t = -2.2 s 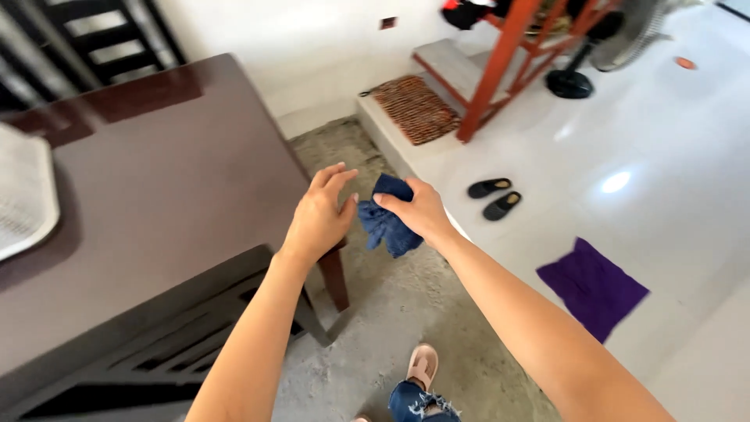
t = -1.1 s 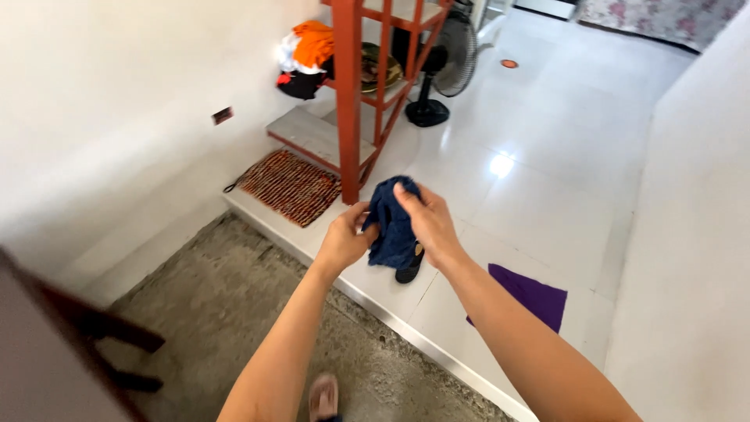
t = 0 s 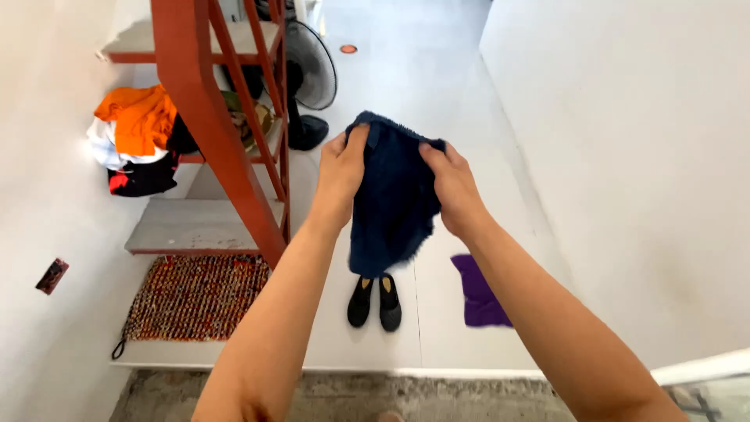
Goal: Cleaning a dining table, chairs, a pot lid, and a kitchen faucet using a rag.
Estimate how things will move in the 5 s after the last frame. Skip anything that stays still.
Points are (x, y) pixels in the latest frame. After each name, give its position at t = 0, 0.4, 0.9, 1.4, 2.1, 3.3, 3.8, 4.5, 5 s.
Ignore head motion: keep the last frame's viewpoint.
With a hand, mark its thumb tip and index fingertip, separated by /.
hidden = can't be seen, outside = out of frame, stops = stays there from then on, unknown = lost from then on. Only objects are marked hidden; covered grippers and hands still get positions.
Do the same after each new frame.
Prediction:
dark blue rag: (391, 193) (340, 174) (301, 139) (298, 117) (296, 89) (321, 1) outside outside outside
left hand: (362, 128)/(375, 147) (310, 118)/(324, 123) (287, 86)/(291, 86) (289, 64)/(294, 72) (274, 27)/(284, 49) outside outside outside outside
right hand: (424, 147)/(415, 150) (364, 139)/(363, 128) (335, 113)/(333, 107) (334, 93)/(333, 89) (339, 62)/(337, 60) outside outside outside outside

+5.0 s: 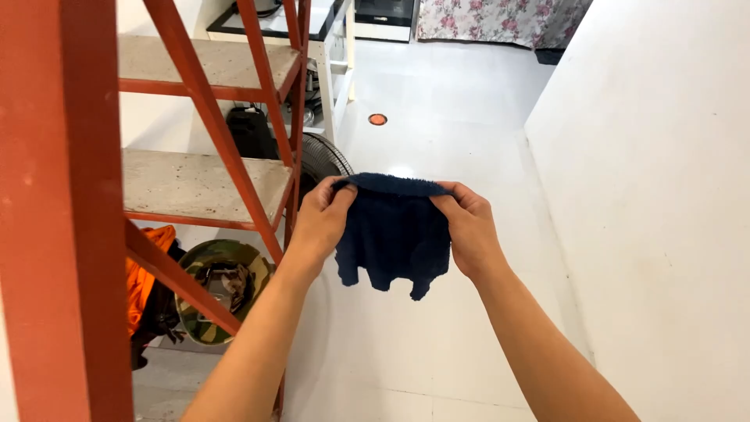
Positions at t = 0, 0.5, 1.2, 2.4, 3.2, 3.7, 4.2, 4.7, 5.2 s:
dark blue rag: (394, 231) (348, 246) (326, 292) (458, 192) (463, 160) (474, 167) (462, 167) (457, 168) (468, 155)
left hand: (353, 188)/(361, 189) (306, 208)/(318, 211) (274, 248)/(291, 246) (411, 149)/(418, 151) (419, 138)/(423, 144) (447, 133)/(436, 144) (436, 155)/(426, 149) (426, 152)/(416, 149) (431, 134)/(429, 136)
right hand: (435, 191)/(425, 187) (391, 197)/(383, 191) (371, 237)/(360, 232) (497, 147)/(485, 144) (492, 117)/(482, 116) (495, 117)/(485, 113) (486, 126)/(476, 121) (480, 118)/(471, 115) (497, 109)/(488, 107)

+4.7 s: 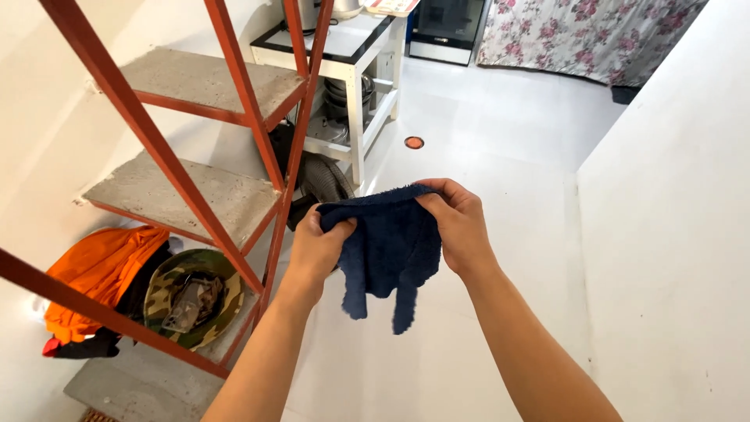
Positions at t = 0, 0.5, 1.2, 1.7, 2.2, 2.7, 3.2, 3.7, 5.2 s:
dark blue rag: (387, 246) (408, 231) (434, 207) (405, 137) (413, 96) (488, 73) (514, 45) (484, 12) outside
left hand: (353, 221)/(348, 214) (370, 199)/(375, 198) (404, 161)/(411, 167) (392, 83)/(400, 91) (402, 53)/(409, 61) (487, 26)/(488, 35) (508, 4)/(508, 27) outside outside
right hand: (420, 193)/(413, 187) (447, 184)/(438, 179) (479, 166)/(471, 163) (451, 97)/(444, 103) (448, 69)/(440, 77) (525, 46)/(517, 55) (549, 17)/(540, 28) (490, 11)/(495, 11) outside

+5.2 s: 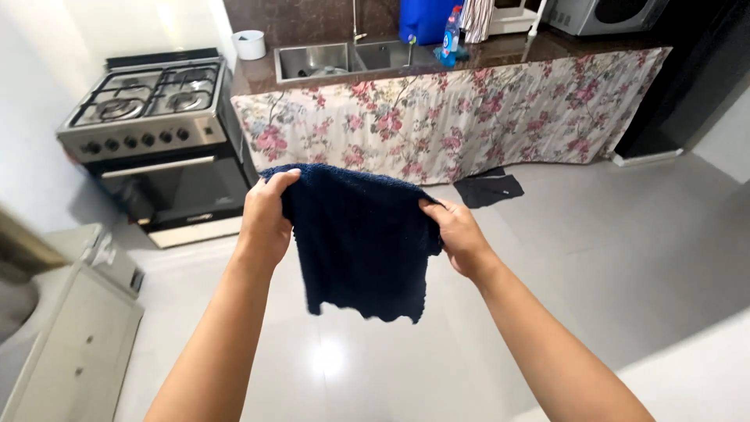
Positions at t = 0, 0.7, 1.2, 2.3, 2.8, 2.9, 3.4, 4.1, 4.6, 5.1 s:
dark blue rag: (357, 240) (412, 106) (408, 63) (393, 18) (388, 39) (386, 46) (368, 38) (367, 48) (381, 46) (376, 41)
left hand: (293, 171)/(295, 169) (379, 74)/(375, 67) (378, 34)/(378, 38) outside (383, 29)/(379, 33) (380, 32)/(376, 35) (364, 29)/(362, 32) (365, 37)/(361, 40) (376, 39)/(373, 43) (372, 20)/(374, 21)
right hand: (424, 205)/(412, 208) (452, 69)/(442, 75) (437, 27)/(429, 35) outside/(389, 5) (383, 23)/(383, 32) (379, 29)/(380, 34) (370, 50)/(368, 57) (366, 32)/(361, 42) (374, 21)/(374, 26) (378, 51)/(379, 54)

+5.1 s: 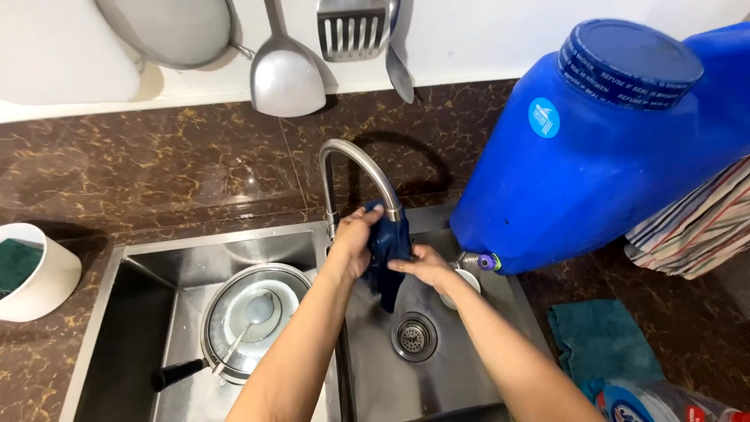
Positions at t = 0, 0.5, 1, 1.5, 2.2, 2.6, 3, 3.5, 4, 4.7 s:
dark blue rag: (388, 252) (400, 242) (391, 258) (403, 270) (381, 258) (402, 262) (384, 267) (404, 269) (403, 297) (403, 290)
left hand: (382, 210)/(387, 209) (381, 227)/(388, 240) (380, 223)/(381, 233) (399, 231)/(393, 250) (361, 228)/(365, 232) (384, 236)/(398, 252) (374, 237)/(379, 250) (386, 241)/(396, 254) (410, 259)/(405, 251) (413, 258)/(407, 249)
right hand: (391, 266)/(395, 257) (392, 227)/(405, 228) (393, 228)/(392, 232) (407, 216)/(403, 231) (364, 252)/(365, 243) (406, 225)/(412, 237) (381, 260)/(379, 257) (393, 224)/(398, 226) (342, 241)/(343, 236) (338, 238)/(339, 237)

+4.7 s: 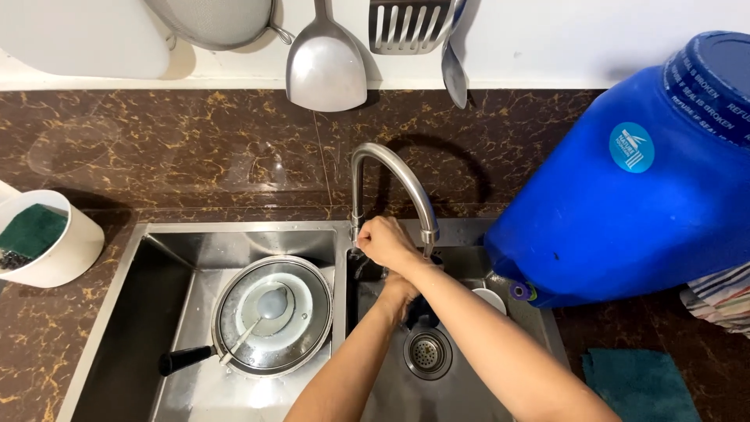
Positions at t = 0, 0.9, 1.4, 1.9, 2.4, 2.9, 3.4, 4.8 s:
dark blue rag: (422, 305) (418, 309) (417, 282) (432, 318) (433, 300) (454, 303) (486, 309) (432, 315)
chrome faucet lever: (355, 249) (370, 255) stops
left hand: (437, 273)/(432, 262) (439, 296)/(426, 281) (401, 271)/(387, 255) (416, 268)/(432, 276) (470, 313)/(443, 293) (446, 261)/(473, 270) (535, 316)/(526, 325) (454, 286)/(421, 283)
right hand: (360, 242)/(361, 241) (430, 266)/(438, 277) (443, 274)/(429, 274) (483, 309)/(448, 302) (461, 284)/(450, 277) (428, 309)/(445, 308) (383, 413)/(433, 388) outside/(478, 418)

